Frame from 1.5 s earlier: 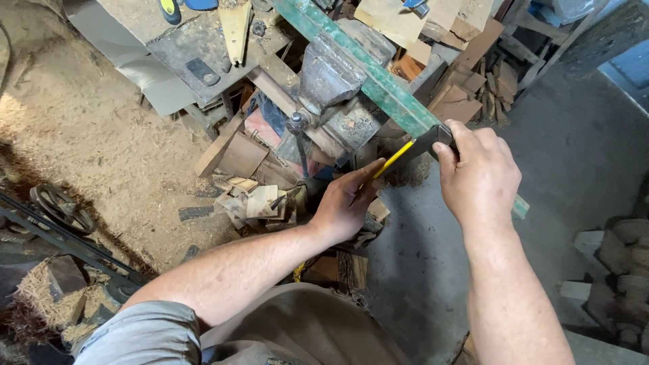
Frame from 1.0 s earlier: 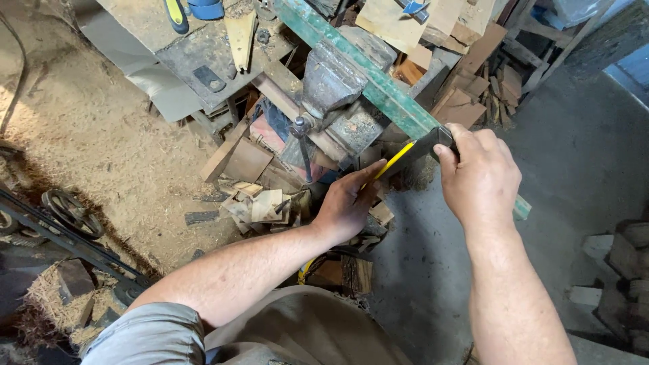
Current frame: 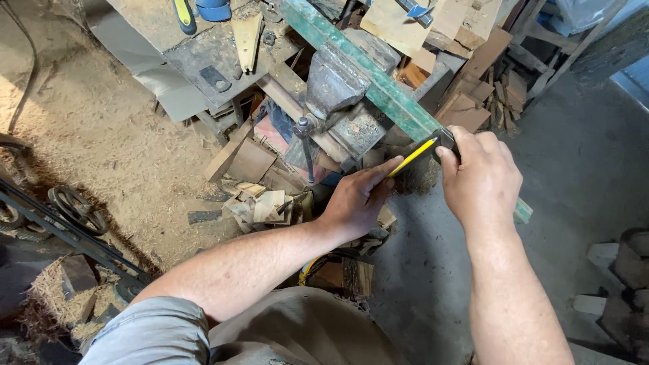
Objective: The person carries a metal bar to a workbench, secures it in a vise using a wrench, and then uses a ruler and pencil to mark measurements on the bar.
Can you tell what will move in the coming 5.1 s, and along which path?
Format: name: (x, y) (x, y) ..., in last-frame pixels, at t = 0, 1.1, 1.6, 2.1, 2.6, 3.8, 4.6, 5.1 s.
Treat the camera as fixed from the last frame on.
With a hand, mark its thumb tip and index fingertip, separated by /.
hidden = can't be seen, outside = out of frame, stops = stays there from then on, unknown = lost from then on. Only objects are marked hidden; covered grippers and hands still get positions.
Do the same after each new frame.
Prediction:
yellow pencil: (411, 158) (371, 178) (393, 166) (406, 152) (410, 152) (270, 263) (279, 255) (284, 251)
metal try square: (422, 154) (415, 159) (417, 158) (421, 155) (423, 156) (460, 237) (469, 125) (462, 102)
left hand: (386, 183)/(396, 157) (364, 190)/(368, 177) (358, 196)/(377, 169) (378, 177)/(393, 154) (380, 182)/(397, 156) (260, 275)/(271, 259) (268, 269)/(277, 252) (272, 263)/(282, 247)
right hand: (438, 150)/(454, 130) (437, 149)/(456, 132) (441, 149)/(457, 131) (444, 149)/(458, 132) (444, 149)/(459, 133) (503, 258)/(507, 239) (445, 175)/(460, 151) (422, 157)/(446, 130)

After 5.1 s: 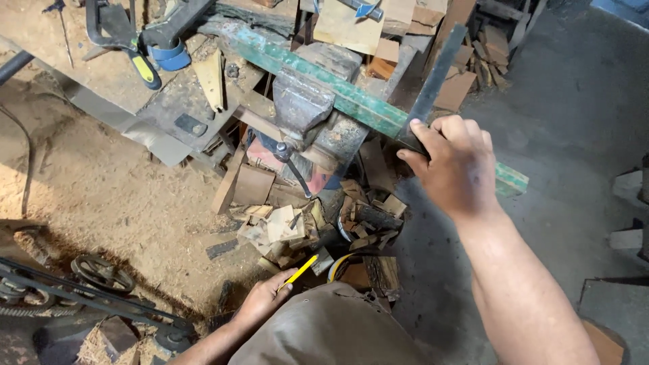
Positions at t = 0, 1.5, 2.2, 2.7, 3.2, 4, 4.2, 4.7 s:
yellow pencil: (299, 272) (297, 216) (368, 128) (391, 118) (427, 80) (440, 69) (435, 70) (429, 73)
metal try square: (428, 93) (423, 100) (428, 99) (434, 94) (442, 84) stops
left hand: (290, 287)/(296, 269) (298, 224)/(312, 209) (373, 130)/(380, 130) (399, 121)/(390, 127) (428, 98)/(416, 111) (443, 89)/(424, 99) (440, 90)/(421, 100) (437, 89)/(416, 102)
right hand: (404, 156)/(419, 124) (414, 156)/(414, 126) (414, 156)/(417, 128) (417, 158)/(420, 128) stops

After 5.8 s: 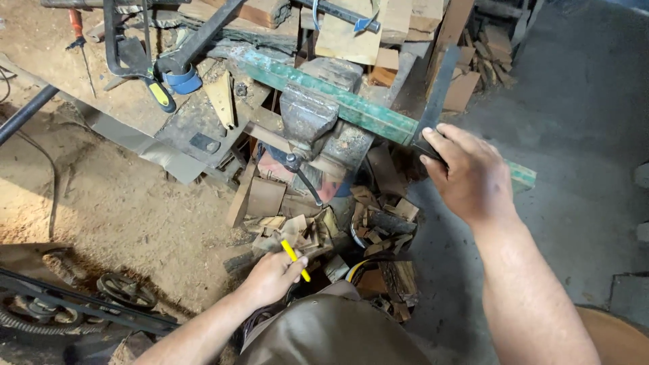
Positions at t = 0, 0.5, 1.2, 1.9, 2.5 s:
yellow pencil: (294, 260) (304, 275) (320, 307) outside outside
metal try square: (434, 106) (493, 139) (444, 279) (276, 355) outside
left hand: (308, 261)/(301, 280) (318, 275)/(317, 285) (341, 311)/(337, 297) outside outside
right hand: (427, 158)/(429, 130) (512, 163)/(510, 148) (487, 303)/(477, 300) (325, 312)/(315, 298) (283, 351)/(279, 332)

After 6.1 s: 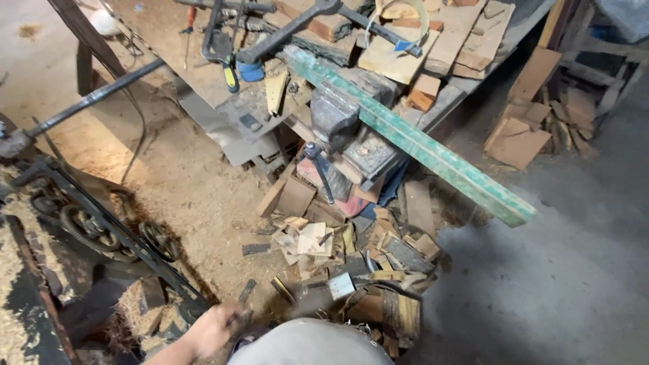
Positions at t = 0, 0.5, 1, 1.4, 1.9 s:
black-framed safety glasses: hidden (366, 295) (329, 269) (299, 241) (294, 224)
left hand: (239, 322)/(246, 318) (351, 297)/(366, 278) (320, 271)/(335, 259) (290, 235)/(298, 232) (275, 204)/(283, 210)

